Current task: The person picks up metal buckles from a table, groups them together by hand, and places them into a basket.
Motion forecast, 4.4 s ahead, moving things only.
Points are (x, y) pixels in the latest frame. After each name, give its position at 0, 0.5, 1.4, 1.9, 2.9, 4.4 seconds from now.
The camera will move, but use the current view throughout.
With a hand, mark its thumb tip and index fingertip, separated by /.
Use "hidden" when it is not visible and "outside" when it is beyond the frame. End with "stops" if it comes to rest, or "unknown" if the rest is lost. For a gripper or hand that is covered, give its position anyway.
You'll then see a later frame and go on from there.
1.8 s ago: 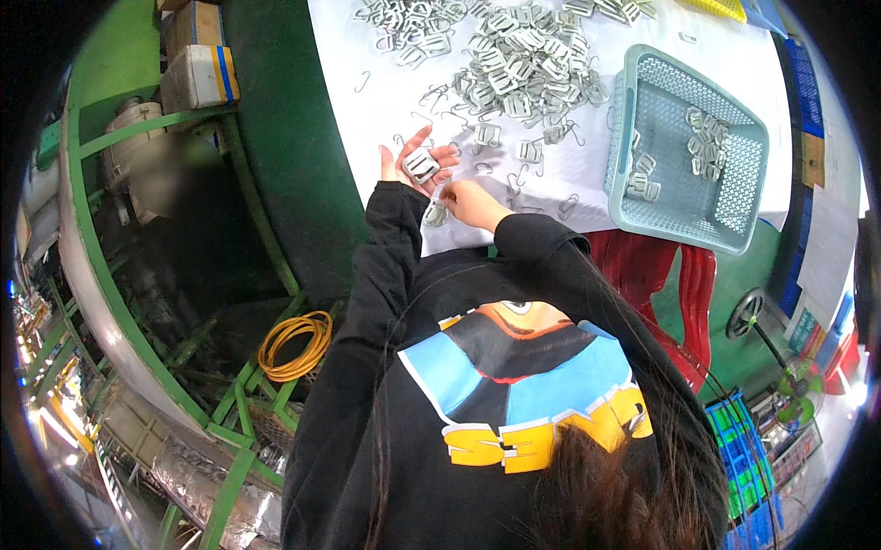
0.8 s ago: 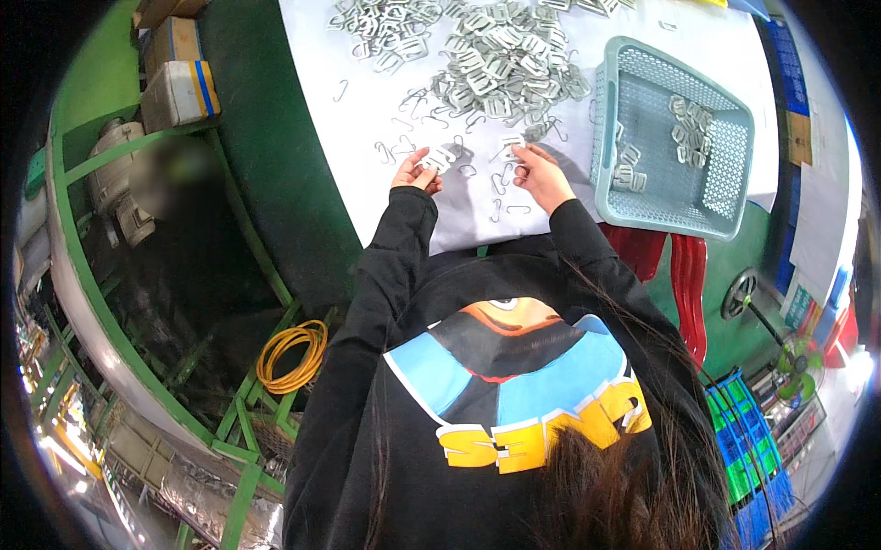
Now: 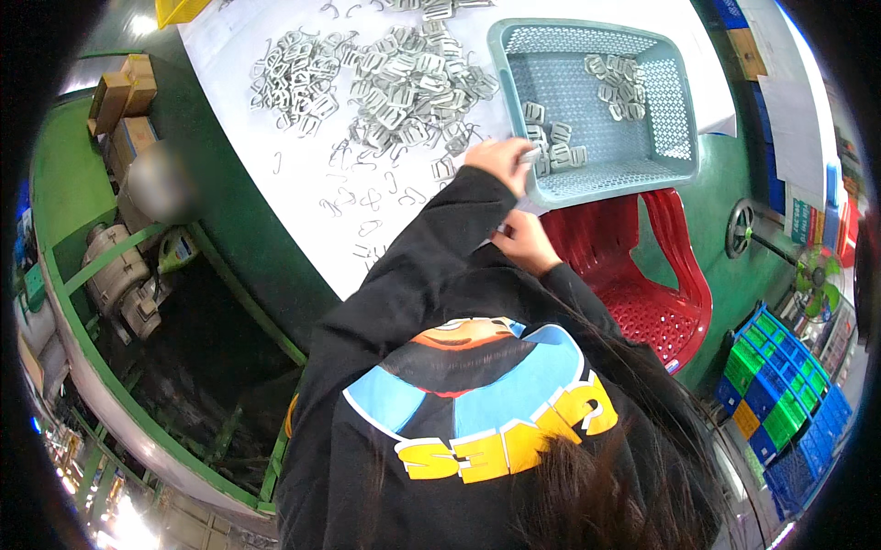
small stack of metal buckles: (531, 154) (563, 136) hidden hidden hidden hidden
silver metal buckle: (518, 151) (627, 111) hidden hidden hidden hidden
silver metal buckle: (443, 169) (443, 169) (443, 169) (443, 169) (415, 199) hidden
left hand: (526, 164)/(530, 147) (559, 156)/(553, 152) (348, 230)/(327, 221) (413, 202)/(404, 189) (406, 198)/(413, 202) (424, 234)/(414, 207)
right hand: (493, 234)/(497, 229) (631, 119)/(625, 122) (554, 129)/(562, 118) (550, 138)/(541, 125) (432, 193)/(423, 167) (459, 184)/(459, 185)

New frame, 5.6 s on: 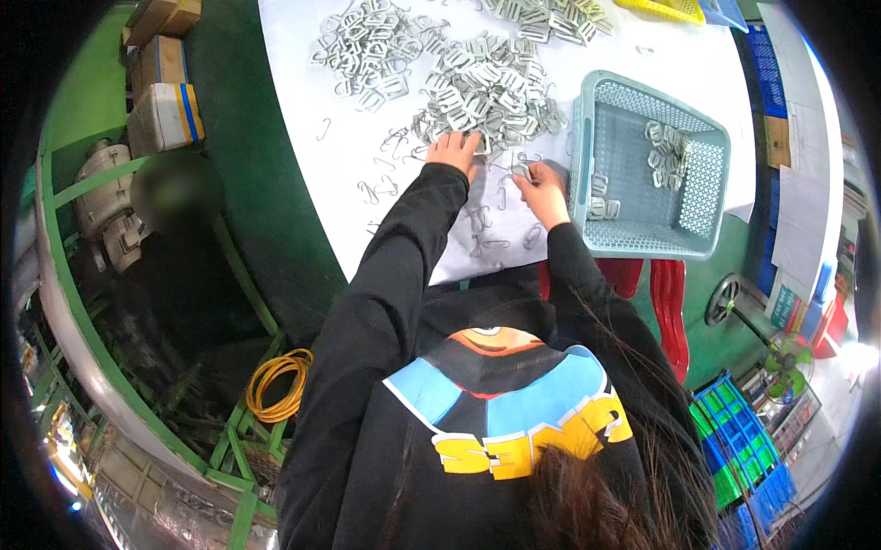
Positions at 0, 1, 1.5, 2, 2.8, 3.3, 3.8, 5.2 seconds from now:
silver metal buckle: (520, 170) (472, 215) (462, 255) (473, 249) (473, 246) (457, 227) (459, 235) (382, 250)
small bunch of metal buckles: (478, 143) (336, 241) (348, 253) (355, 252) (361, 248) (380, 238) (350, 280) (380, 259)
left hand: (475, 166)/(478, 137) (346, 245)/(346, 235) (352, 245)/(353, 244) (364, 247)/(355, 236) (370, 240)/(369, 235) (389, 235)/(378, 220) (356, 267)/(358, 262) (373, 246)/(387, 247)
right hand: (517, 182)/(522, 178) (477, 221)/(480, 215) (457, 241)/(463, 241) (457, 237)/(461, 235) (462, 229)/(458, 230) (461, 230)/(449, 215) (455, 225)/(452, 220) (373, 232)/(374, 236)

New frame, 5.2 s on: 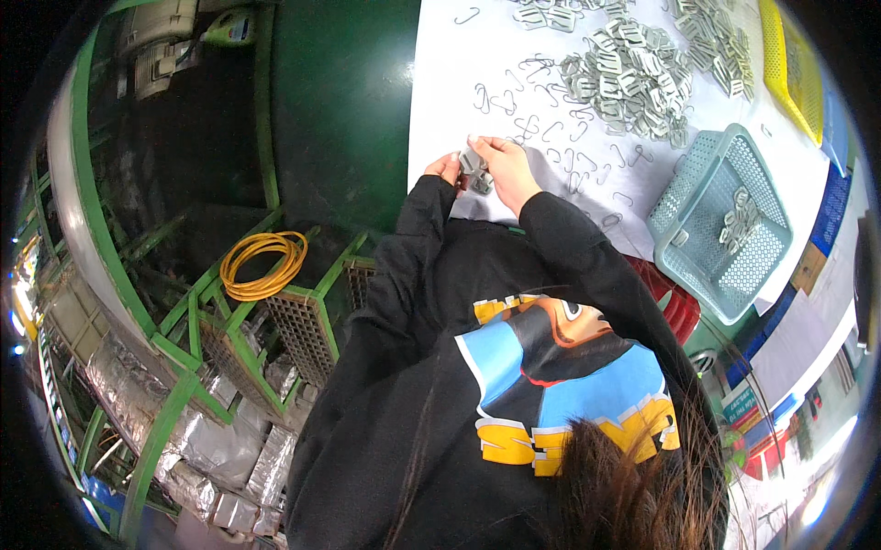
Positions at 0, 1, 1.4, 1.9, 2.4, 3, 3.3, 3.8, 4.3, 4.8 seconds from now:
small bunch of metal buckles: (457, 170) (447, 116) (444, 118) (453, 121) stops
silver metal buckle: hidden hidden hidden (485, 176) (490, 174) (508, 122) (513, 111) hidden hidden hidden
left hand: (455, 153)/(467, 163) (451, 120)/(434, 105) (443, 128)/(429, 113) (439, 153)/(433, 148) (434, 152)/(436, 149) (434, 150)/(435, 150) (461, 161)/(448, 153) (478, 177)/(469, 168) (495, 116)/(482, 95) (504, 108)/(515, 105)
right hand: (473, 140)/(468, 144) (570, 176)/(572, 150) (490, 156)/(501, 146) (520, 102)/(500, 75) (499, 186)/(497, 163) (521, 129)/(521, 118) (485, 187)/(492, 163) (510, 137)/(508, 127) (611, 138)/(626, 130) (603, 136)/(626, 131)

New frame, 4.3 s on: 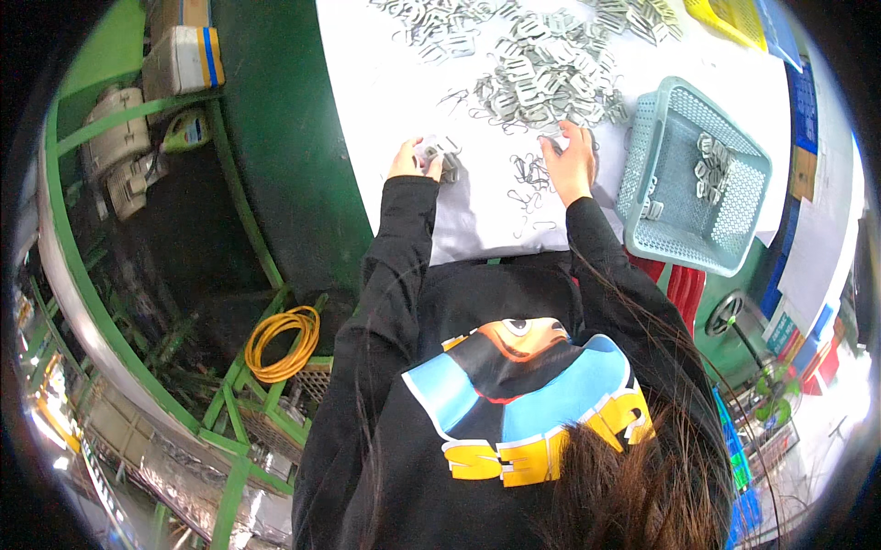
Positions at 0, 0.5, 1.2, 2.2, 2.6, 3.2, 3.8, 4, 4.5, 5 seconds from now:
silver metal buckle: hidden hidden (586, 132) (602, 189) (654, 183) stops
silver metal buckle: hidden hidden hidden hidden hidden (556, 137) (562, 171) (578, 172) (535, 164) (483, 194)
silver metal buckle: hidden hidden hidden hidden hidden hidden hidden hidden (496, 170) (450, 217)
left hand: (435, 160)/(417, 144) (438, 152)/(450, 143) (379, 226)/(388, 221) (446, 186)/(454, 175) (446, 181)/(449, 174) (506, 143)/(505, 132) (546, 137)/(536, 125) (562, 145)/(553, 134) (488, 178)/(487, 184) (443, 226)/(440, 226)
right hand: (549, 142)/(562, 127) (544, 141)/(566, 126) (589, 137)/(585, 136) (604, 196)/(608, 187) (669, 175)/(669, 170) (557, 136)/(559, 144) (573, 174)/(571, 173) (585, 170)/(580, 171) (549, 166)/(543, 166) (486, 190)/(483, 191)

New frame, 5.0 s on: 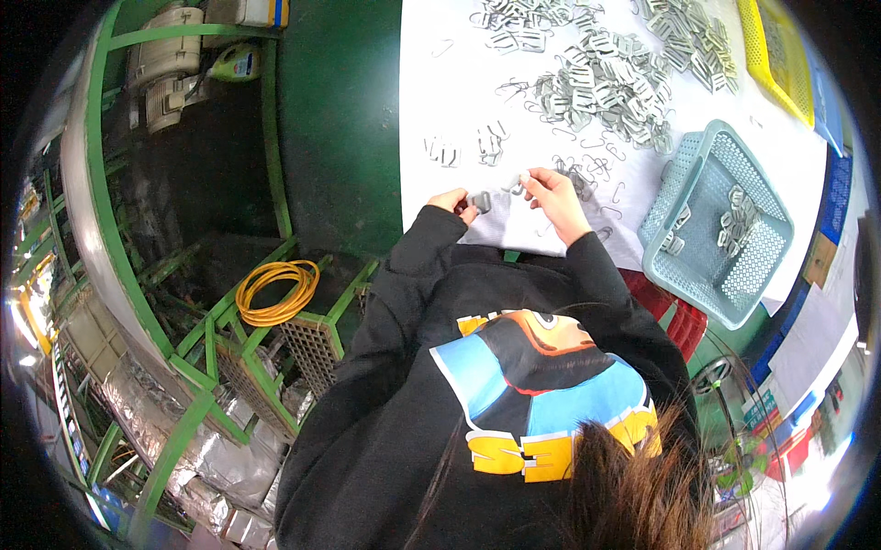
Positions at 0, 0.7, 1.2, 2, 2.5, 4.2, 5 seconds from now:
silver metal buckle: (519, 184) (563, 188) (532, 174) hidden hidden hidden hidden
silver metal buckle: (480, 201) (495, 146) (498, 149) hidden hidden hidden hidden
silver metal buckle: hidden hidden hidden hidden hidden (637, 111) (596, 164)
left hand: (471, 207)/(469, 207) (495, 156)/(481, 146) (493, 157)/(476, 124) (509, 221)/(510, 176) (451, 174)/(409, 138) (535, 96)/(531, 71) (512, 79)/(508, 80)
right hand: (523, 181)/(520, 182) (562, 185)/(559, 187) (537, 168)/(535, 169) (508, 152)/(509, 151) (552, 169)/(562, 150) (645, 105)/(642, 110) (604, 161)/(598, 162)

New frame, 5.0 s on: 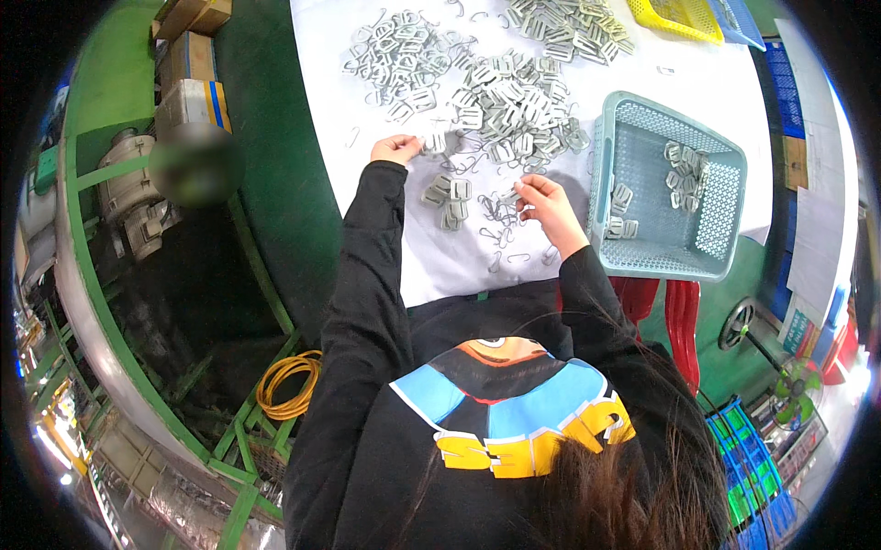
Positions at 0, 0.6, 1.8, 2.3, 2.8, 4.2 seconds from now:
small stack of metal buckles: (434, 142) (427, 142) (420, 224) (451, 203) (430, 213) (460, 220)
left hand: (420, 141)/(419, 142) (419, 140)/(417, 143) (419, 215)/(411, 208) (434, 194)/(441, 192) (418, 194)/(428, 197) (444, 196)/(460, 206)
right hand: (518, 186)/(514, 188) (523, 184)/(522, 185) (468, 138)/(471, 133) (454, 177)/(454, 154) (471, 131)/(460, 117) (509, 163)/(502, 147)

